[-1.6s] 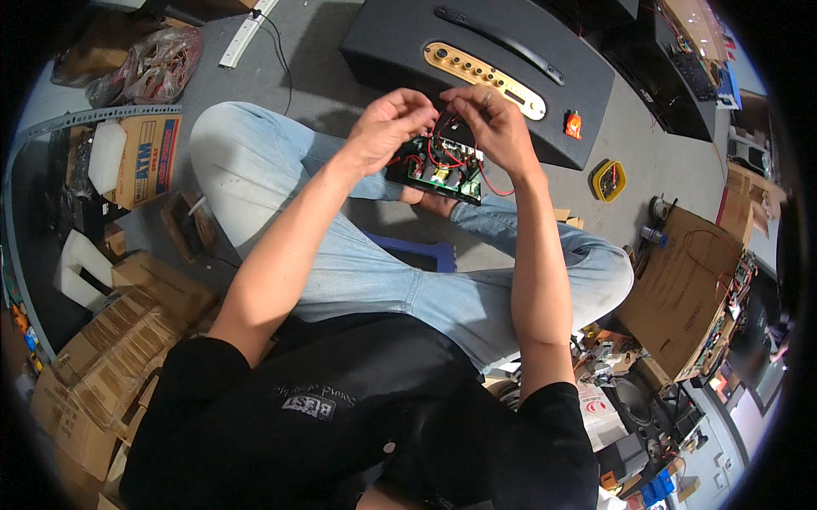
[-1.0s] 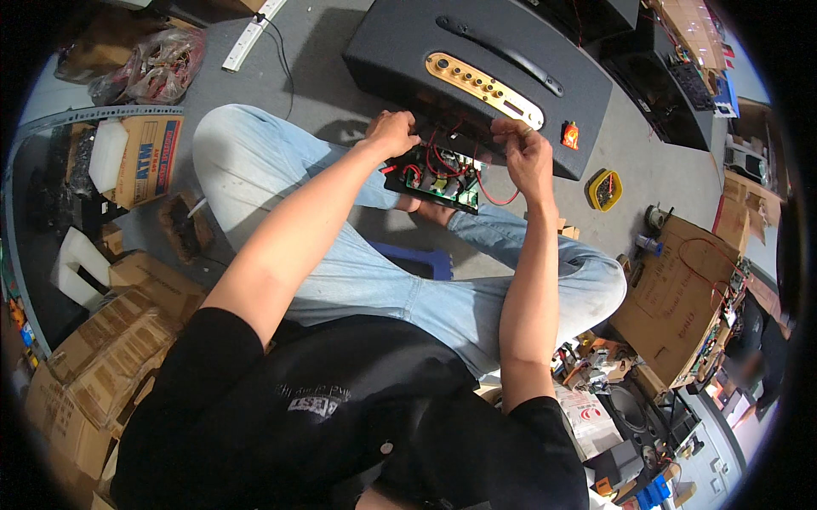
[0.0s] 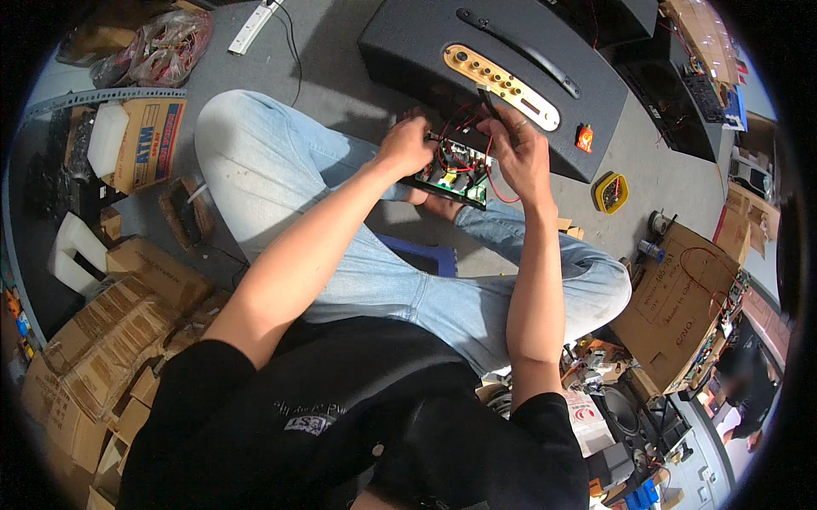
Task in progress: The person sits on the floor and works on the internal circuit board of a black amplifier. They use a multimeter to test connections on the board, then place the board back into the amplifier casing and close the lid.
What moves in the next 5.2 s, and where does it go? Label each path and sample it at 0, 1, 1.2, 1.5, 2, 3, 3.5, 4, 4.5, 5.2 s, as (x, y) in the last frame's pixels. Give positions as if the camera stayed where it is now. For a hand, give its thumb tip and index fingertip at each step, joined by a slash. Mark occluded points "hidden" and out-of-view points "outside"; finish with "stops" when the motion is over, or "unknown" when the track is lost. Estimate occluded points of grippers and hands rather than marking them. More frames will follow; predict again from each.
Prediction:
black ribbon cable with white connector: (486, 102) (510, 100) (504, 102) (503, 103) (494, 110) (535, 100) (530, 97) (516, 102) (409, 116) (426, 150)
left hand: (436, 143)/(432, 128) (426, 123)/(427, 118) (426, 122)/(430, 117) (433, 128)/(435, 119) (464, 141)/(448, 119) (444, 107)/(427, 101) (452, 106)/(452, 116) (432, 116)/(430, 108) (413, 149)/(414, 139) (425, 151)/(426, 123)
right hand: (494, 127)/(491, 115) (512, 121)/(505, 98) (511, 123)/(503, 100) (507, 121)/(501, 101) (497, 126)/(490, 108) (529, 116)/(524, 98) (528, 116)/(523, 100) (513, 119)/(511, 103) (427, 126)/(423, 115) (438, 155)/(435, 144)

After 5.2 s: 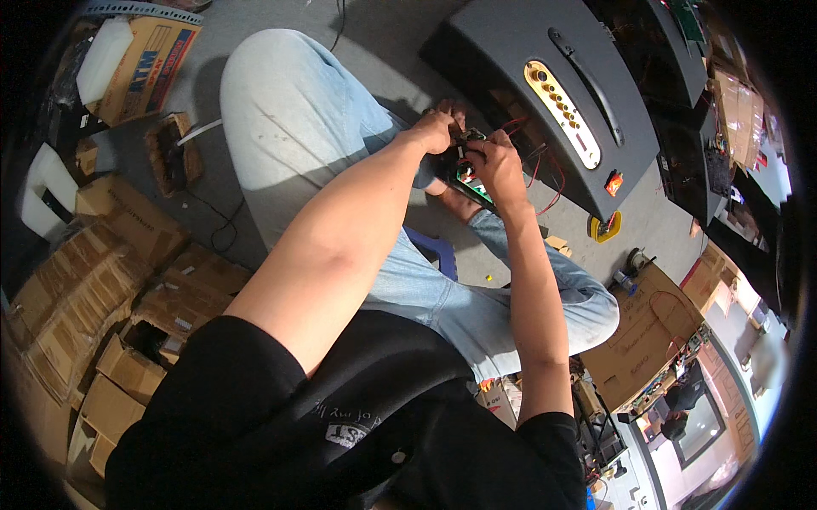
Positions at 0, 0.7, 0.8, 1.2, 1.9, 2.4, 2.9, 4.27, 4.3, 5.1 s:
green circuit board on black plate: (462, 170) (473, 171) (474, 172) (476, 171) (481, 169) (467, 167) (473, 170) (471, 165) stops
black ribbon cable with white connector: (461, 145) (481, 141) (484, 141) (490, 143) (563, 172) (596, 174) (567, 164) (600, 166) (602, 167) (594, 159)
left hand: (454, 144)/(460, 115) (464, 140)/(468, 132) (464, 140)/(468, 130) (469, 143)/(473, 130) (454, 142)/(461, 121) (442, 137)/(440, 120) (464, 138)/(483, 126) (464, 133)/(476, 127) (463, 134)/(474, 128) (453, 128)/(465, 122)
right hand: (471, 154)/(472, 142) (490, 154)/(493, 147) (491, 154)/(495, 148) (494, 155)/(500, 153) (557, 177)/(562, 174) (584, 181)/(585, 171) (561, 173)/(562, 165) (595, 175)/(590, 165) (597, 176)/(592, 165) (588, 168)/(585, 158)

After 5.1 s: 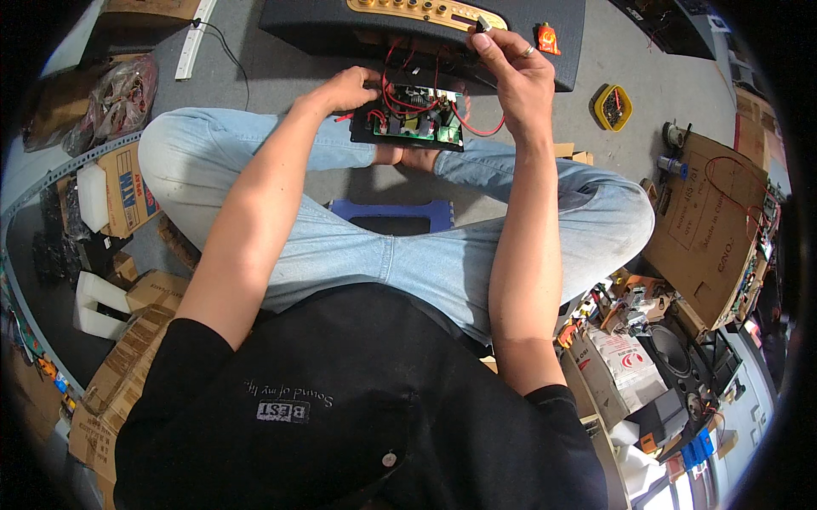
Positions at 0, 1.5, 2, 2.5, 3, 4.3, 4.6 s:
green circuit board on black plate: (411, 119) (409, 117) (392, 121) (378, 115) (388, 114) stops
black ribbon cable with white connector: (481, 25) (496, 30) (374, 95) (394, 93) (410, 91) (410, 84) (416, 87)
left hand: (373, 95)/(385, 84) (367, 70)/(371, 65) (374, 110)/(376, 99) (389, 99)/(390, 87) (396, 97)/(402, 90) (409, 97)/(417, 76) (403, 96)/(422, 82)
right hand: (478, 39)/(476, 33) (492, 43)/(488, 36) (393, 98)/(396, 85) (403, 101)/(406, 91) (413, 103)/(421, 98) (419, 94)/(424, 86) (421, 95)/(430, 87)

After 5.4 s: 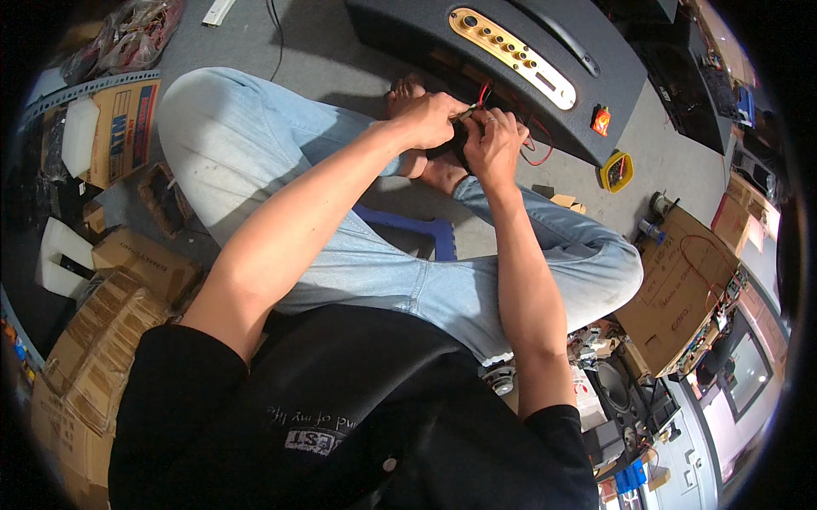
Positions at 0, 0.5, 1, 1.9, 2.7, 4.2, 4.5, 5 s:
small orange glue tube: (601, 120) (601, 120) (601, 120) (613, 128) (512, 145) stops
left hand: (444, 121)/(470, 113) (426, 118)/(445, 106) (431, 70)/(427, 66) (438, 119)/(444, 113) (487, 127)/(485, 118) unknown
right hand: (472, 121)/(474, 118) (451, 118)/(460, 110) (570, 131)/(571, 129) (615, 136)/(612, 124) (512, 146)/(512, 145) (516, 144)/(519, 146) (520, 144)/(523, 146) (513, 144)/(517, 146)

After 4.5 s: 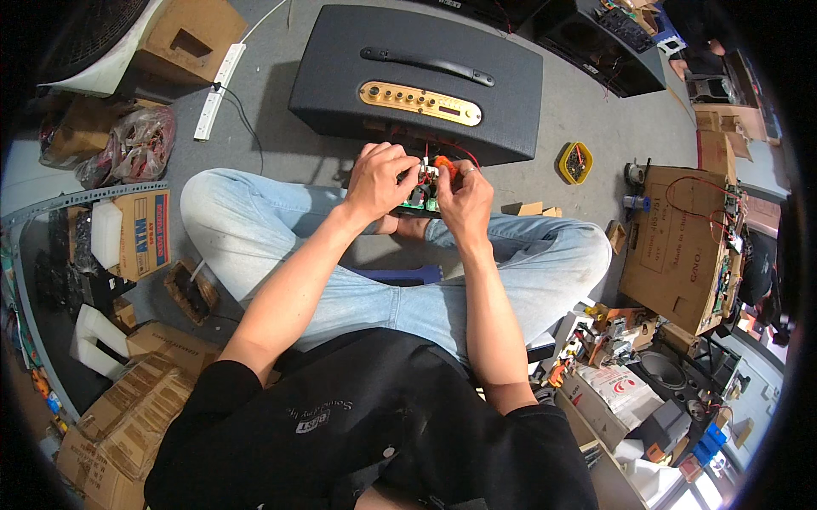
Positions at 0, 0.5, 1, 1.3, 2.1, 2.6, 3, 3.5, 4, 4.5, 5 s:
small orange glue tube: (444, 167) (438, 167) (448, 164) (445, 165) (438, 170) (443, 167) (437, 169) (626, 224) (520, 289) (493, 255) hidden
black cable with small white plug: (424, 162) (423, 157) (423, 157) (422, 158) (422, 159) (422, 158) (420, 158) (393, 147) (371, 150) (363, 163) (413, 178)
left hand: (416, 169)/(414, 164) (414, 165)/(411, 161) (415, 165)/(411, 161) (415, 166)/(413, 162) (415, 166)/(411, 162) (415, 165)/(411, 161) (413, 165)/(410, 161) (393, 157)/(389, 153) (368, 158)/(368, 155) (362, 171)/(362, 162) (406, 182)/(409, 173)
right hand: (445, 169)/(450, 170) (437, 171)/(443, 172) (442, 170)/(449, 173) (445, 167)/(451, 169) (441, 170)/(446, 171) (443, 169)/(448, 171) (439, 170)/(444, 174) (624, 232)/(622, 224) (527, 286)/(525, 285) (499, 262)/(501, 263) (589, 227)/(591, 215)

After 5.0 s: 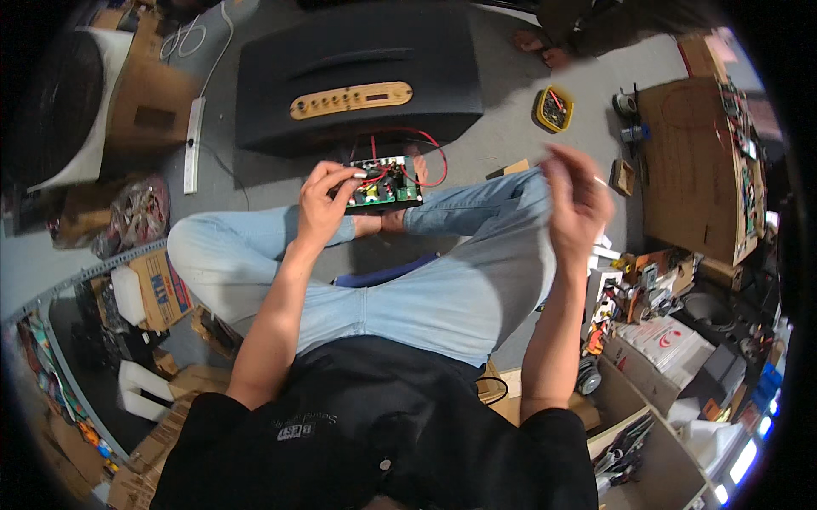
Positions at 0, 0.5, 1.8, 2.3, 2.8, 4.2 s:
green circuit board on black plate: (382, 184) (382, 184) (368, 185) (376, 179) (357, 172) (344, 186)
black cable with small white plug: (360, 175) (345, 168) (390, 161) (382, 159) (370, 153) (385, 163)
left hand: (354, 180)/(355, 171) (340, 176)/(344, 167) (400, 203)/(401, 204) (392, 198)/(393, 194) (366, 191)/(373, 181) (364, 189)/(365, 186)
right hand: (552, 168)/(551, 153) (378, 136)/(372, 135) (396, 171)/(390, 165) (389, 174)/(386, 169) (377, 159)/(373, 157) (392, 165)/(393, 163)

